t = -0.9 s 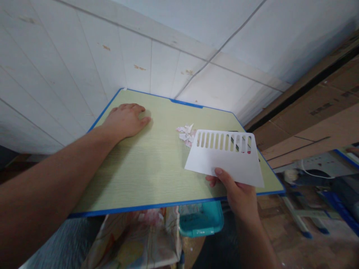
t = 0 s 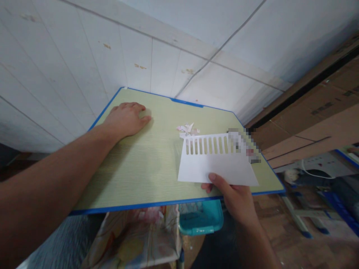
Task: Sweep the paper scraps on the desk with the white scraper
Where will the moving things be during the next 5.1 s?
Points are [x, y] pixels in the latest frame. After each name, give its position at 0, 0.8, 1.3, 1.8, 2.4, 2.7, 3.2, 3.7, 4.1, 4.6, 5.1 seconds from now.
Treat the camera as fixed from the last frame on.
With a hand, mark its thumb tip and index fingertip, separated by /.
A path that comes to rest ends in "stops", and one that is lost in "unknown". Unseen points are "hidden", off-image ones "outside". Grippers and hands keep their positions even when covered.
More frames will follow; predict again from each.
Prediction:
white slotted plastic scraper: [216, 158] [209, 165] [207, 167] [214, 158] [232, 145] [228, 128] [223, 124] [228, 125] [230, 130] [233, 138] [233, 147]
small white paper scrap: hidden hidden hidden hidden hidden hidden hidden [206, 131] [206, 131] [208, 141] [203, 148]
left hand: [150, 116]/[145, 110] [150, 117]/[146, 110] [151, 116]/[145, 110] [150, 116]/[145, 110] [147, 113]/[144, 110] [144, 114]/[143, 111] [142, 116]/[139, 112] [142, 114]/[138, 110] [145, 111]/[140, 108] stops
right hand: [207, 174]/[210, 188] [201, 179]/[204, 199] [199, 182]/[203, 198] [208, 173]/[211, 189] [226, 147]/[224, 150] [221, 130]/[217, 139] [216, 126]/[211, 137] [220, 128]/[218, 134] [222, 135]/[220, 141] [225, 141]/[222, 149] [224, 150]/[217, 161]

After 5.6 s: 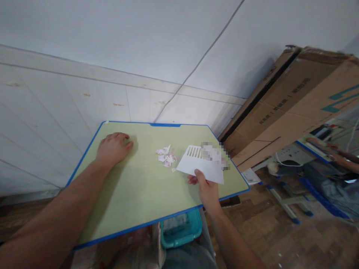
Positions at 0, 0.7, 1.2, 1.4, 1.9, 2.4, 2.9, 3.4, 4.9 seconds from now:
white slotted plastic scraper: [202, 164] [196, 163] [194, 163] [195, 165] [191, 165] [193, 164] [192, 169] [191, 172] [192, 179]
small white paper scrap: [174, 170] [170, 175] [168, 177] [166, 179] [166, 186] [169, 191] [170, 197] [172, 202] [184, 215]
right hand: [193, 168]/[190, 177] [189, 168]/[188, 176] [189, 171]/[188, 178] [188, 172]/[188, 180] [186, 174]/[186, 184] [189, 174]/[189, 183] [191, 179]/[191, 187] [190, 182]/[193, 191] [197, 184]/[196, 181]

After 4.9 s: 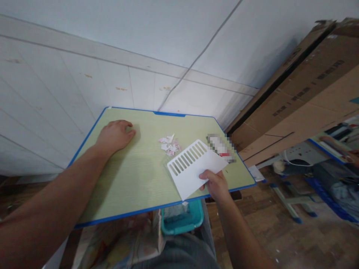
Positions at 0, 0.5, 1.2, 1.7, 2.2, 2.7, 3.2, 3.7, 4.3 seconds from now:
white slotted plastic scraper: [195, 168] [201, 149] [196, 140] [187, 138] [187, 140] [187, 140] [190, 146] [191, 150] [187, 156]
small pinkish paper scrap: hidden hidden hidden hidden [162, 157] [166, 156] [161, 164] [161, 169] [157, 175]
right hand: [200, 174]/[199, 171] [197, 155]/[198, 158] [188, 147]/[188, 153] [179, 145]/[180, 151] [181, 148]/[181, 154] [181, 148]/[181, 152] [184, 155]/[184, 163] [184, 159]/[184, 168] [180, 164]/[179, 176]

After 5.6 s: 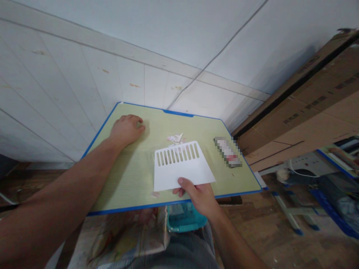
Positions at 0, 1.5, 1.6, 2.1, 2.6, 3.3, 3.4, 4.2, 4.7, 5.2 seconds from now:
white slotted plastic scraper: [181, 165] [201, 154] [208, 150] [207, 146] [210, 147] [211, 149] [211, 149] [206, 148] [210, 152] [213, 156]
small white paper scrap: hidden hidden hidden hidden hidden [179, 157] [179, 157] [180, 161] [184, 166] [185, 172]
left hand: [142, 126]/[141, 123] [151, 134]/[151, 127] [152, 135]/[153, 128] [154, 136]/[155, 130] stops
right hand: [176, 178]/[177, 189] [197, 160]/[193, 169] [200, 154]/[197, 162] [199, 150]/[196, 160] [202, 150]/[200, 159] [204, 155]/[203, 163] [204, 155]/[202, 162] [199, 154]/[199, 159] [205, 159]/[204, 166] [207, 163]/[206, 170]

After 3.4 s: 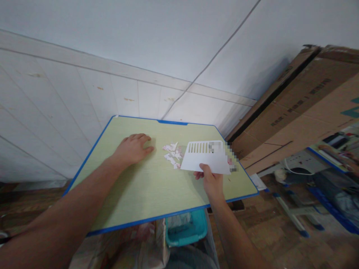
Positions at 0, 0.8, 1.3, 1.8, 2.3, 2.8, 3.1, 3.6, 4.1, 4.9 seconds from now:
white slotted plastic scraper: [206, 156] [201, 156] [206, 159] [209, 163] [205, 165] [205, 168] [205, 165] [206, 164] [204, 168] [207, 173]
small white paper scrap: [176, 167] [177, 171] [181, 175] [182, 181] [179, 187] [180, 194] stops
right hand: [199, 163]/[199, 170] [195, 162]/[195, 168] [201, 167]/[200, 174] [203, 171]/[203, 178] [200, 175]/[201, 183] [202, 178]/[204, 186] [200, 173]/[201, 183] [201, 174]/[201, 182] [201, 179]/[201, 191] [203, 184]/[204, 193]

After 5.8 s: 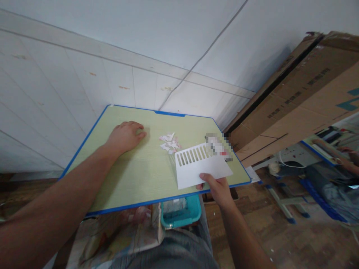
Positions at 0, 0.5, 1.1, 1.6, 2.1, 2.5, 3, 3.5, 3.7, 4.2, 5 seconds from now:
white slotted plastic scraper: [201, 165] [205, 150] [193, 144] [189, 149] [191, 154] [185, 157] [186, 157] [189, 160] [188, 160] [189, 161] [190, 163]
small white paper scrap: hidden [171, 152] [167, 161] [164, 165] [161, 173] [159, 178] [158, 181] [162, 185] [166, 188] [170, 192] [172, 193]
right hand: [199, 174]/[202, 182] [197, 156]/[197, 162] [187, 152]/[187, 157] [184, 158]/[184, 164] [183, 161]/[184, 169] [180, 167]/[182, 175] [180, 169]/[183, 179] [187, 170]/[188, 180] [186, 171]/[188, 180] [190, 171]/[194, 177] [193, 171]/[196, 174]

